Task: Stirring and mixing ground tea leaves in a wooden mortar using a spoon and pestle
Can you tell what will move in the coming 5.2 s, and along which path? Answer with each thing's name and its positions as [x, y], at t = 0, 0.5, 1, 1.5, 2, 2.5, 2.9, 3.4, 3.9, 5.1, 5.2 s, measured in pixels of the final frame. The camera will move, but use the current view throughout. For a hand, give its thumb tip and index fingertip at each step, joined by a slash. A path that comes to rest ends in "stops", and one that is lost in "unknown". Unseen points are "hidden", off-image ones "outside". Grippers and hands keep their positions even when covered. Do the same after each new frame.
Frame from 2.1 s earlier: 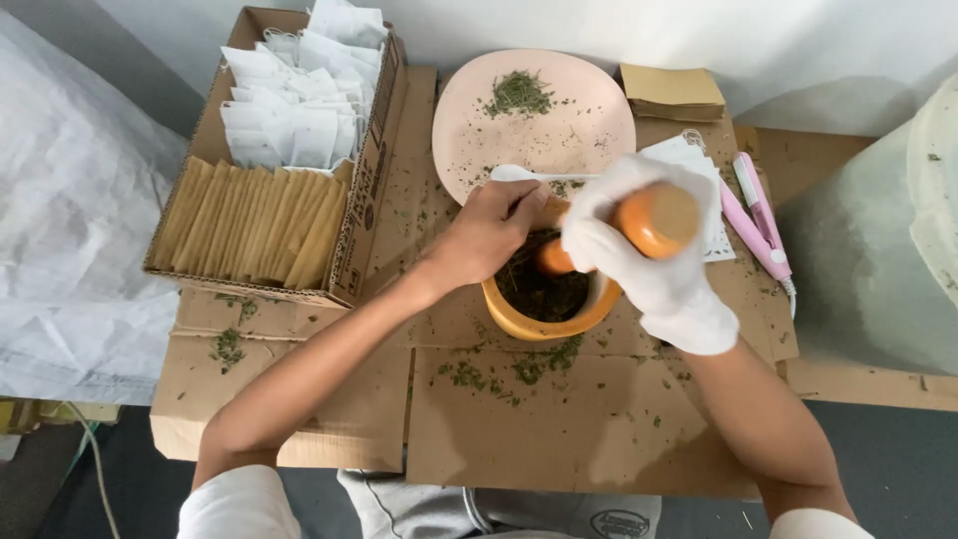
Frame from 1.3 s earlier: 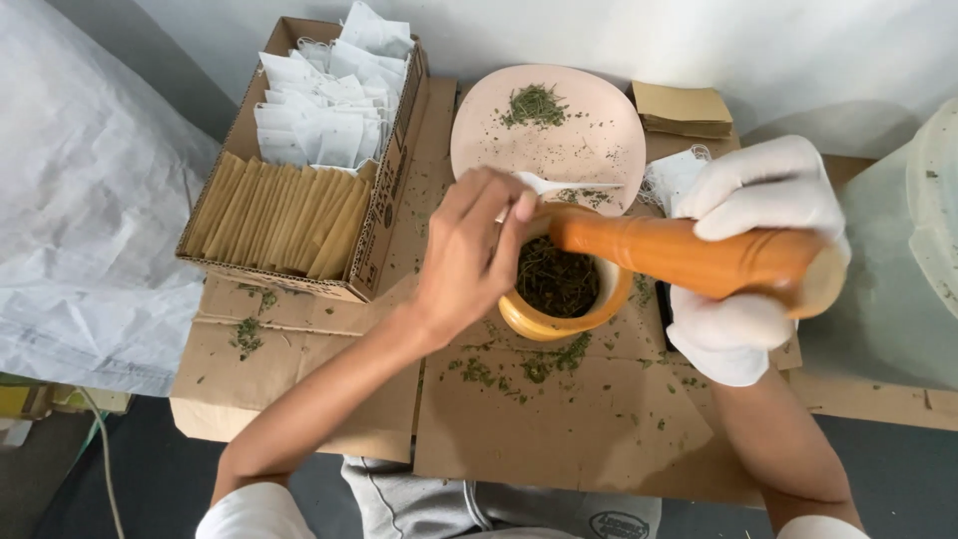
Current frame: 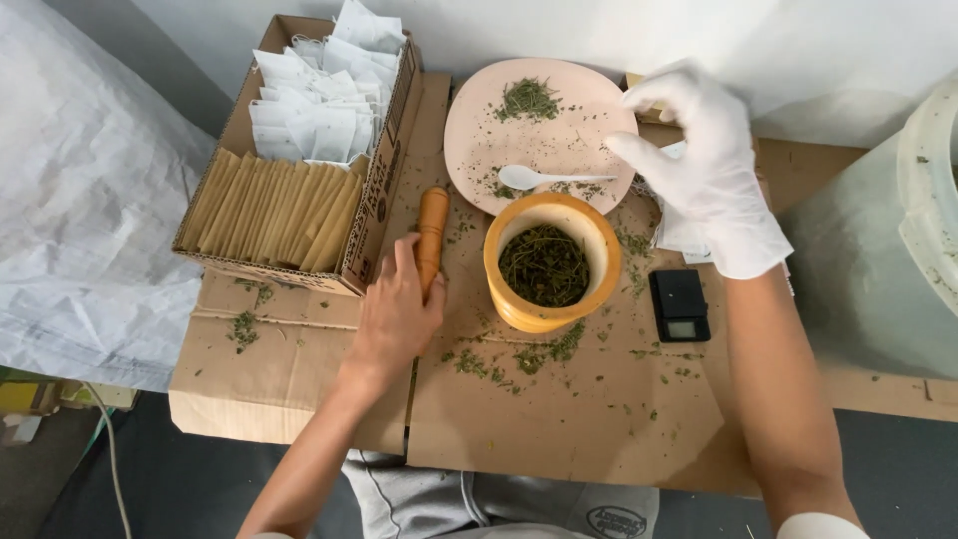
white plastic spoon: [554, 178] [552, 179] [632, 125] [545, 203] [557, 194] [567, 215] [564, 211] [576, 193] [616, 143] [563, 201] [557, 219]
wooden mortar: [551, 262] [551, 262] [547, 248] [535, 234] stops
left hand: [437, 276]/[417, 241] [461, 253]/[432, 219] [542, 319]/[521, 177] [523, 308]/[499, 168] [525, 301]/[505, 169] [522, 306]/[505, 176] stops
right hand: [610, 132]/[629, 107] [583, 185]/[599, 184] [644, 128]/[655, 108] [552, 214]/[552, 218] [569, 195]/[566, 195] [576, 213]/[575, 218] [569, 201]/[565, 202] [592, 171]/[591, 178] [657, 128]/[652, 132] [581, 196]/[569, 194] [570, 217]/[563, 218]

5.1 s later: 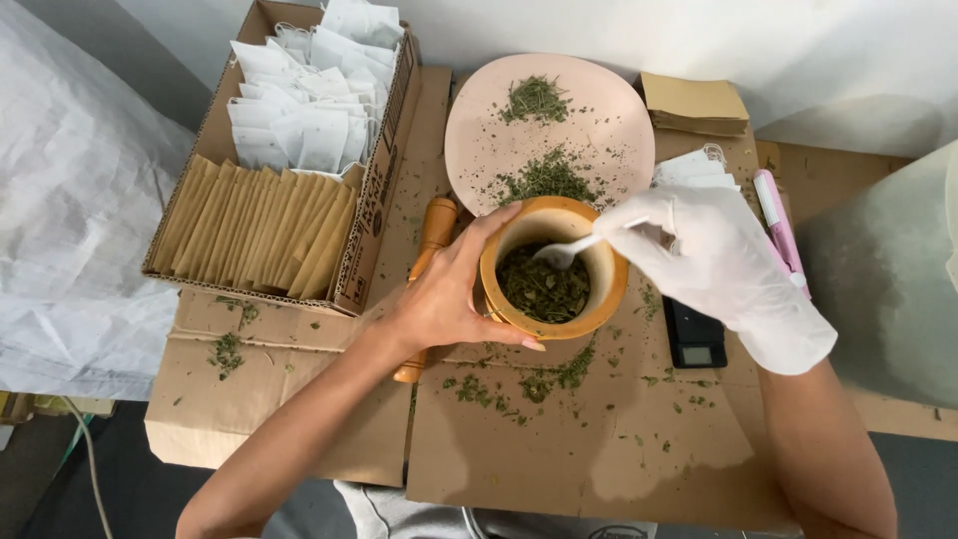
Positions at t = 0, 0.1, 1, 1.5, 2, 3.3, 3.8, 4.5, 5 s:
white plastic spoon: [591, 240] [583, 258] [606, 221] [653, 173] [641, 159] [593, 250] [576, 259] [609, 223] [663, 171]
right hand: [607, 229]/[594, 226] [593, 250]/[586, 251] [621, 196]/[614, 195] [692, 156]/[681, 153] [662, 155]/[658, 150] [605, 250]/[596, 240] [585, 247]/[580, 239] [642, 196]/[631, 200] [709, 152]/[696, 147]

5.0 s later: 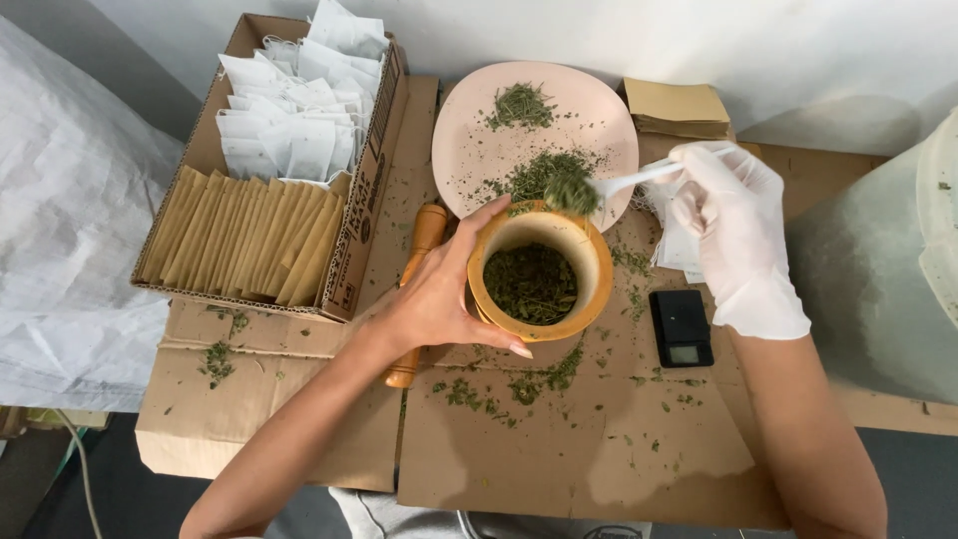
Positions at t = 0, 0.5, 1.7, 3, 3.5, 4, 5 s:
white plastic spoon: [641, 175] [625, 168] [551, 260] [573, 260] [579, 243] [589, 224] [655, 200]
right hand: [683, 156]/[672, 151] [649, 166]/[636, 164] [578, 275]/[560, 269] [587, 235]/[584, 249] [598, 214]/[592, 233] [623, 195]/[608, 203] [727, 178]/[698, 185]

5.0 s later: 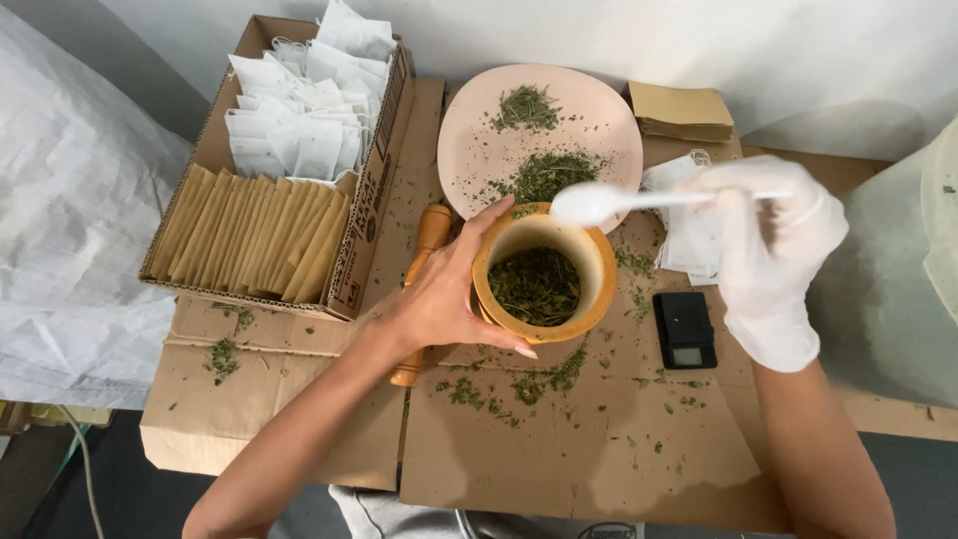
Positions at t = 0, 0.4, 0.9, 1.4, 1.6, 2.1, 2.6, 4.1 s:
white plastic spoon: [659, 199] [562, 274] [561, 266] [573, 251] [577, 242] [602, 218] [632, 158] [562, 272]
left hand: [525, 356]/[504, 198] [534, 354]/[512, 194] [532, 351]/[511, 195] [533, 350]/[510, 195] [535, 354]/[517, 198] [527, 366]/[525, 229] [528, 361]/[518, 219] [530, 359]/[504, 198]
right hand: [730, 177]/[701, 184] [579, 269]/[568, 261] [570, 246]/[565, 238] [585, 227]/[585, 224] [595, 216]/[594, 214] [629, 185]/[624, 186] [668, 152]/[655, 139] [578, 271]/[584, 289]

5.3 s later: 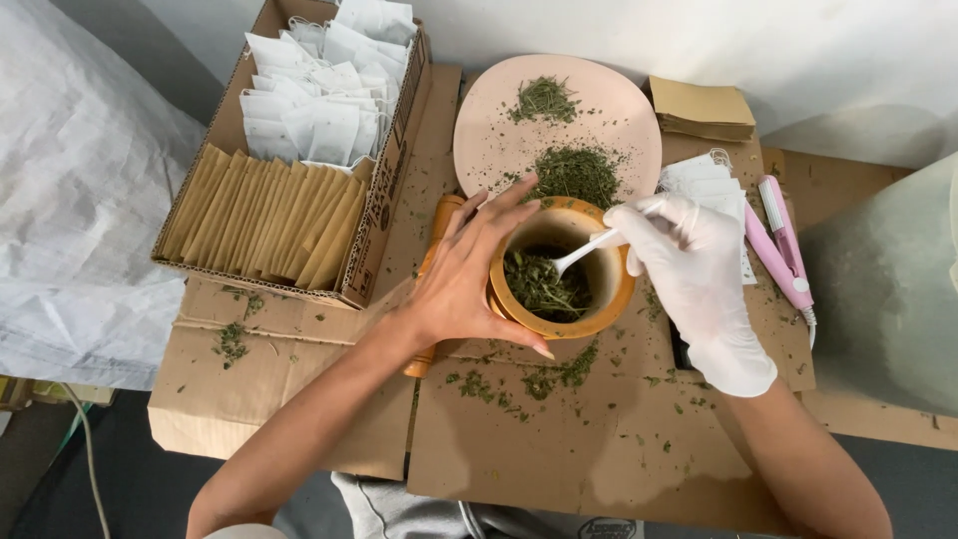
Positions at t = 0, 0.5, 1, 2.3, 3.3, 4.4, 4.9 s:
white plastic spoon: [593, 244] [605, 223] [658, 176] [558, 275] [583, 265] [592, 245] [635, 206]
left hand: [552, 356]/[542, 204] [549, 364]/[548, 241] [542, 359]/[531, 213] [537, 355]/[518, 185] [541, 356]/[523, 186] [553, 359]/[544, 286] [558, 350]/[548, 246]
right hand: [607, 224]/[608, 229] [634, 197]/[623, 197] [701, 157]/[691, 163] [577, 278]/[570, 268] [608, 230]/[599, 244] [630, 212]/[616, 214] [685, 167]/[669, 170]

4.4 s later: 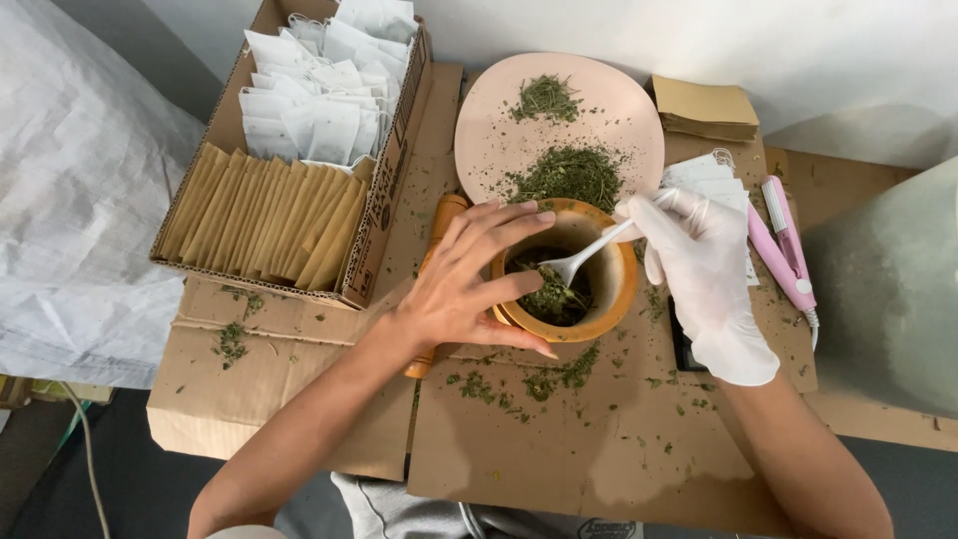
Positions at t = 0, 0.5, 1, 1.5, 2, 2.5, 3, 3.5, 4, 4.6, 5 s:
white plastic spoon: [594, 246] [638, 207] [646, 152] [585, 246] [552, 277] [578, 286] [575, 265] [599, 245] [619, 223] [703, 150] [692, 143]
left hand: [555, 360]/[546, 287] [560, 352]/[551, 247] [551, 353]/[542, 237] [546, 357]/[527, 197] [544, 357]/[531, 199] [549, 355]/[534, 198] [549, 355]/[536, 199] [551, 378]/[560, 294] [559, 364]/[566, 260] [556, 356]/[550, 234] [554, 354]/[551, 231]
right hand: [633, 213]/[619, 215] [689, 168]/[673, 171] [673, 149]/[664, 135] [594, 251]/[581, 241] [568, 287]/[561, 274] [586, 277]/[591, 272] [594, 226]/[591, 216] [621, 210]/[615, 207] [645, 179]/[639, 183] [742, 122]/[740, 140] [729, 139]/[720, 128]

